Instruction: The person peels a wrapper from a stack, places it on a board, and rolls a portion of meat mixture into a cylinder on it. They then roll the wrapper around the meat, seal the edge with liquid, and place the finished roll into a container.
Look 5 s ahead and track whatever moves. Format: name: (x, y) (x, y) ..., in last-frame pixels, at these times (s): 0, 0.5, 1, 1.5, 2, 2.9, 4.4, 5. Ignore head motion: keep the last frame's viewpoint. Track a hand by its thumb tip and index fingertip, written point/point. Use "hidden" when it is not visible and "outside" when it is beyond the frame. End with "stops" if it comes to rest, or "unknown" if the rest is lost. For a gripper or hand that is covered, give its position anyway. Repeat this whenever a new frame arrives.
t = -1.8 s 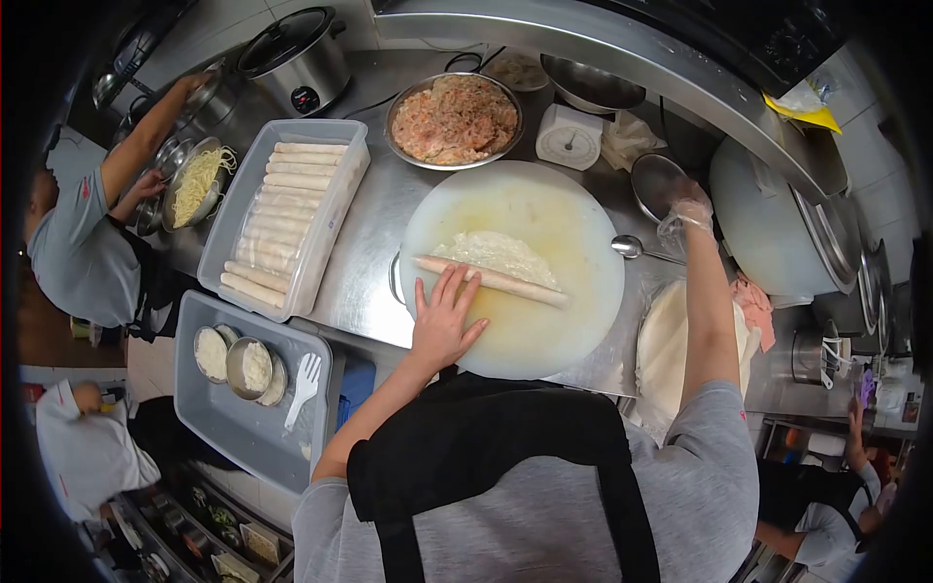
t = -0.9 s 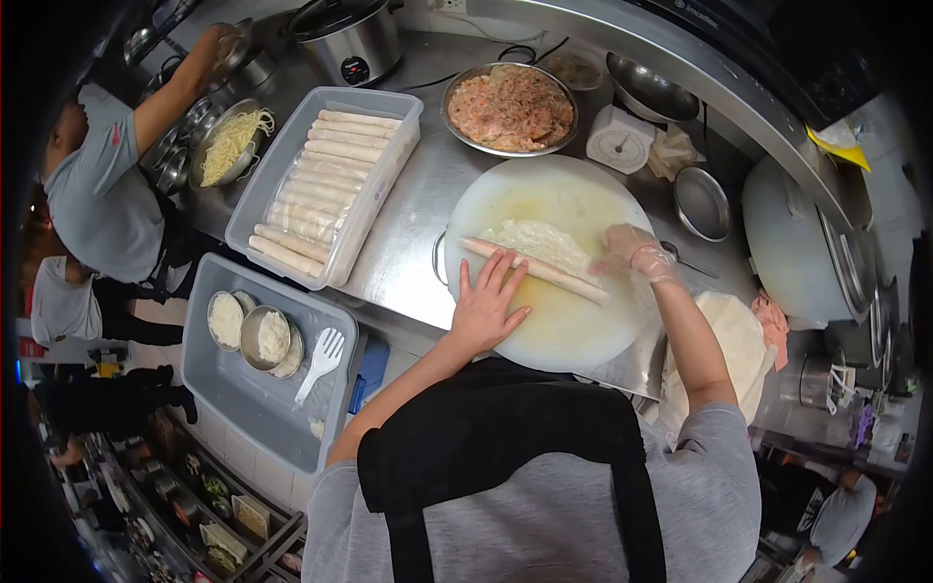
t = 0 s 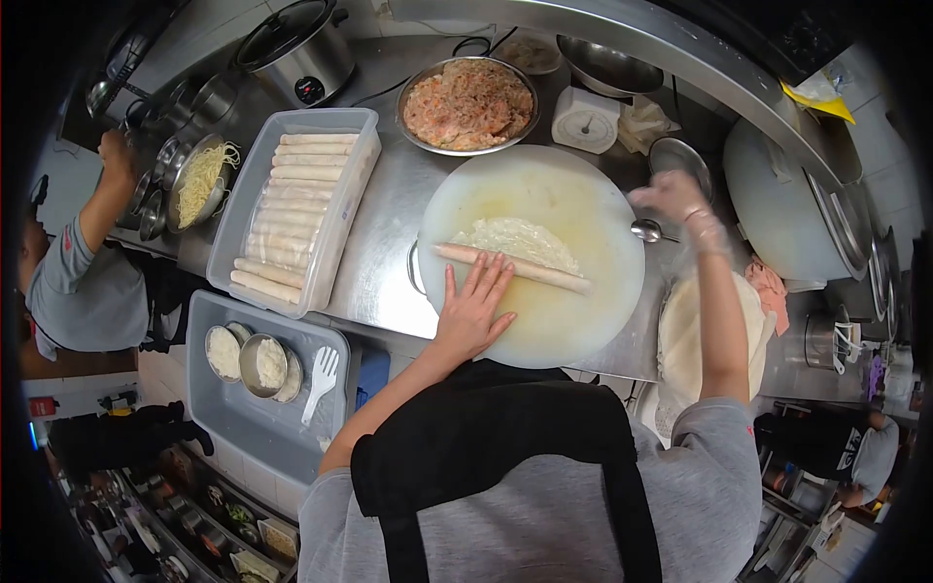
meat-filled spring roll: (513, 267) (513, 268) (513, 259) (511, 249) (517, 230) (523, 241) (591, 260) (570, 259)
left hand: (512, 314)/(506, 265) (517, 317)/(511, 268) (512, 293)/(522, 255) (509, 269)/(529, 250) (509, 246)/(528, 226) (563, 278)/(571, 232) (655, 224)/(641, 226) (644, 233)/(619, 234)
right hand: (633, 202)/(654, 196) (559, 256)/(580, 238) (554, 253)/(564, 242) (554, 257)/(552, 248) (544, 241)/(544, 235) (628, 256)/(631, 245) (656, 235)/(650, 188) (610, 257)/(609, 231)

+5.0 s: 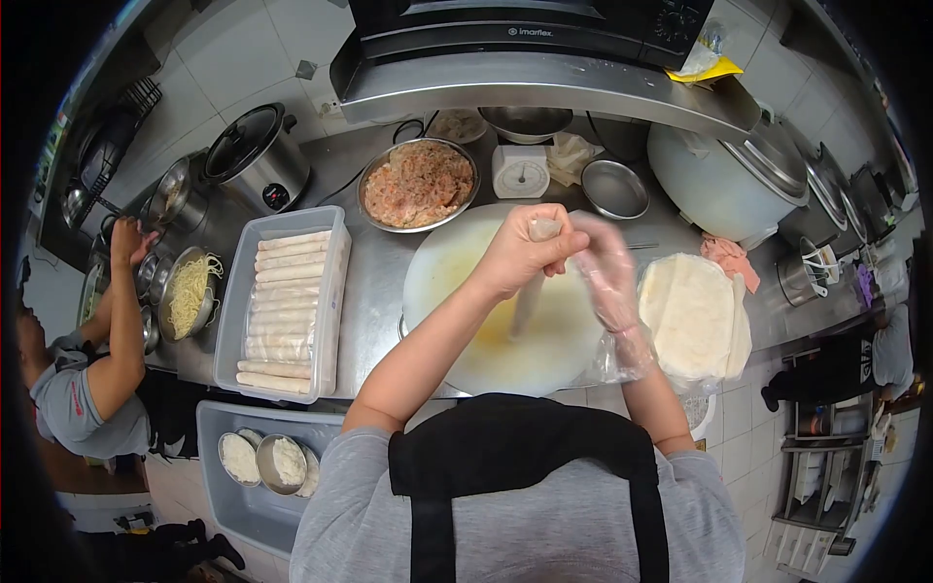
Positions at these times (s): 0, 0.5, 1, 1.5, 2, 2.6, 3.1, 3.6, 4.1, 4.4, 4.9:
meat-filled spring roll: (531, 281) (534, 271) (520, 275) (514, 289) (523, 277) (486, 241) (504, 306) (505, 271) (502, 271) (503, 270) (497, 303)
left hand: (581, 241)/(563, 250) (579, 253)/(572, 253) (572, 251)/(559, 246) (551, 246)/(546, 237) (559, 267)/(561, 263) (369, 193)/(433, 156) (531, 288)/(533, 290) (538, 249)/(542, 237) (537, 255)/(534, 257) (545, 238)/(532, 214) (543, 266)/(519, 274)
right hand: (564, 272)/(557, 253) (551, 261)/(552, 229) (556, 264)/(550, 220) (532, 285)/(522, 264) (524, 279)/(524, 245) (551, 284)/(524, 277) (526, 264)/(507, 248) (522, 275)/(513, 247) (532, 273)/(519, 245) (526, 265)/(516, 232) (553, 280)/(537, 259)

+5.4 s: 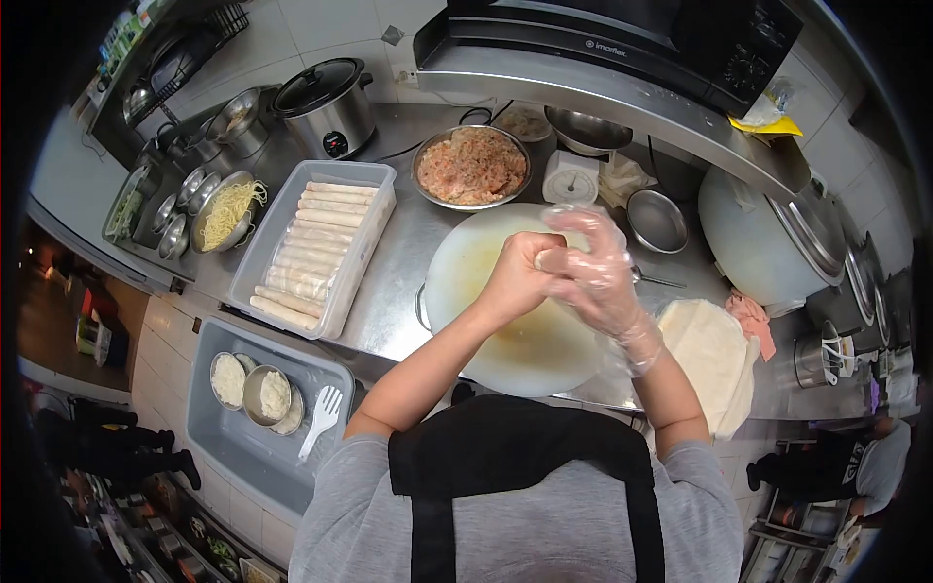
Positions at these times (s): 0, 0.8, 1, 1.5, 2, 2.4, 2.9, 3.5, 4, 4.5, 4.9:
meat-filled spring roll: (538, 277) (506, 275) (450, 286) (330, 296) (328, 217) (325, 226) stops
thin round spring roll wrapper: hidden hidden hidden hidden hidden hidden hidden (704, 372) (727, 332) (778, 324) (803, 326)
left hand: (576, 275)/(571, 275) (544, 267)/(539, 270) (462, 230)/(468, 215) (313, 304)/(348, 291) (305, 225)/(311, 216) (317, 247)/(319, 230) (378, 334)/(394, 300) (646, 367)/(646, 360) (660, 399)/(668, 385) stops
right hand: (552, 293)/(549, 258) (518, 302)/(509, 261) (492, 238)/(470, 212) (359, 259)/(349, 250) (353, 228)/(356, 221) (354, 181)/(361, 178) (699, 356)/(707, 356) (674, 394)/(682, 385) (769, 330)/(764, 325) (837, 308)/(832, 310) (865, 294)/(865, 300)

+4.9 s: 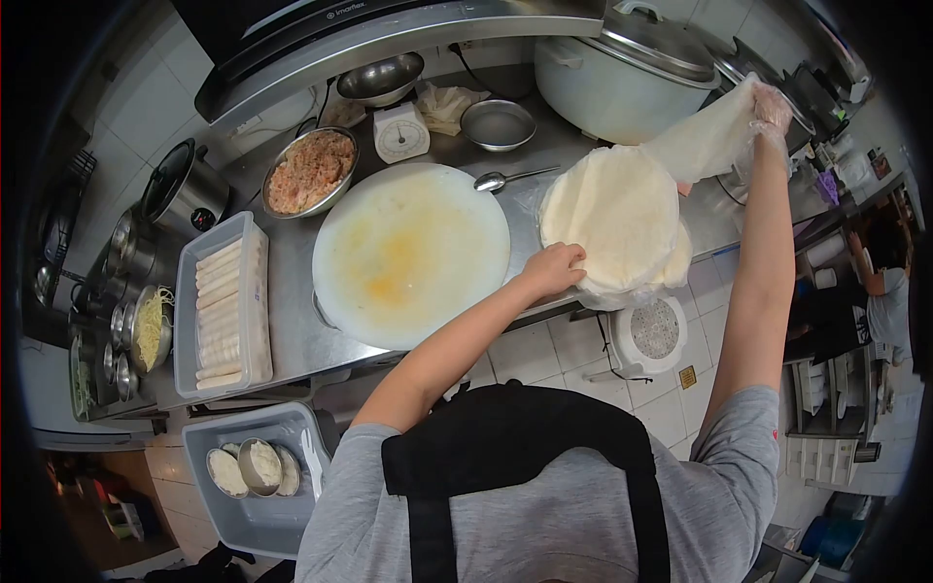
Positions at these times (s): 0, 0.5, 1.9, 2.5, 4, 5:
thin round spring roll wrapper: (703, 141) (668, 68) (411, 267) (409, 269) (387, 294) (392, 289)
left hand: (582, 274)/(580, 256) (575, 280)/(577, 254) (390, 282)/(396, 273) (390, 282)/(392, 276) (359, 346)/(355, 320) (370, 335)/(357, 307)
right hand: (749, 79)/(755, 86) outside (401, 251)/(401, 252) (400, 225)/(400, 221) (375, 337)/(366, 324) (373, 326)/(378, 323)

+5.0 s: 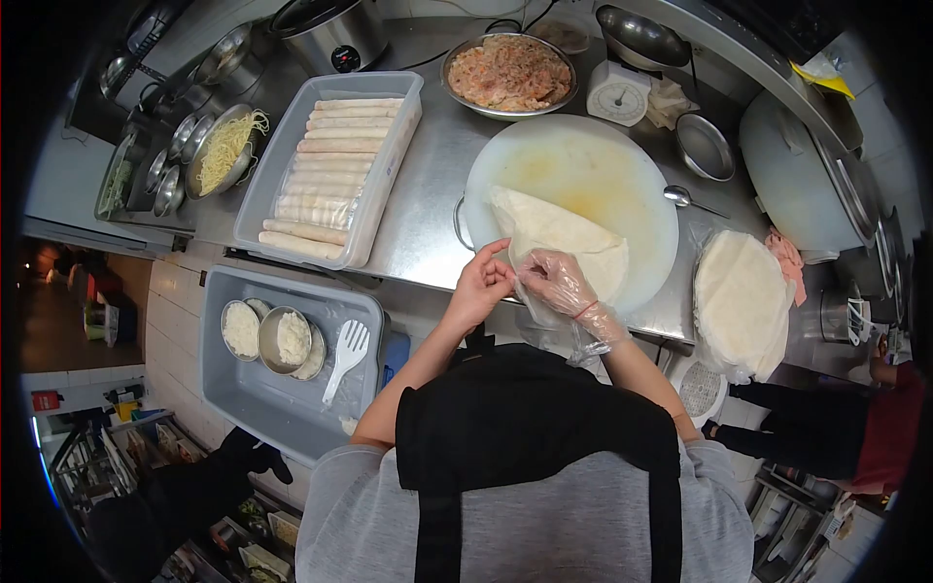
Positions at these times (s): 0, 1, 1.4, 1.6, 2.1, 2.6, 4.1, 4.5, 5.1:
thin round spring roll wrapper: (561, 248) (560, 242) (559, 241) (562, 241) (561, 244) (542, 252) (492, 190) (525, 211) (603, 273)
thin round spring roll wrapper: hidden hidden hidden hidden hidden (578, 229) (639, 225) (735, 292) (743, 298)
left hand: (514, 280)/(510, 242) (517, 274)/(510, 240) (515, 266)/(500, 240) (533, 257)/(508, 229) (526, 249)/(513, 213) (509, 237)/(493, 197) (441, 187)/(455, 186) (499, 177)/(507, 179) (518, 272)/(534, 243)
right hand: (524, 273)/(527, 272) (529, 266)/(534, 266) (533, 259)/(538, 260) (533, 261)/(538, 261) (536, 259)/(541, 243) (608, 228)/(605, 226) (709, 221)/(706, 225) (795, 276)/(810, 274) (652, 247)/(653, 249)

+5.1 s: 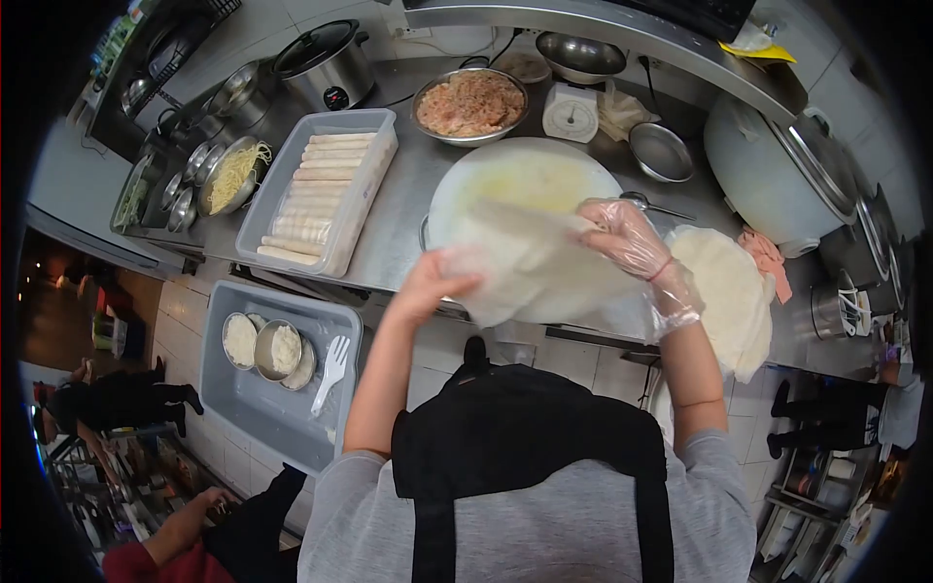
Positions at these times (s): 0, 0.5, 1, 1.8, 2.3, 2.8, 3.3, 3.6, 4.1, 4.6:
thin round spring roll wrapper: (532, 262) (523, 234) (545, 241) (536, 239) (528, 229) (524, 221) (516, 223) (519, 217) (513, 217) (511, 221)
left hand: (453, 266)/(474, 244) (457, 171)/(465, 159) (493, 209)/(502, 195) (491, 185)/(486, 170) (461, 192)/(458, 175) (481, 255)/(479, 244) (456, 251)/(456, 234) (480, 267)/(483, 249) (471, 270)/(477, 253) (427, 143)/(417, 133)
right hand: (574, 232)/(579, 237) (587, 178)/(589, 175) (589, 212)/(600, 198) (583, 223)/(594, 197) (585, 215)/(597, 189) (572, 187)/(581, 168) (535, 203)/(540, 195) (515, 257)/(505, 246) (532, 180)/(524, 172) (452, 129)/(467, 101)

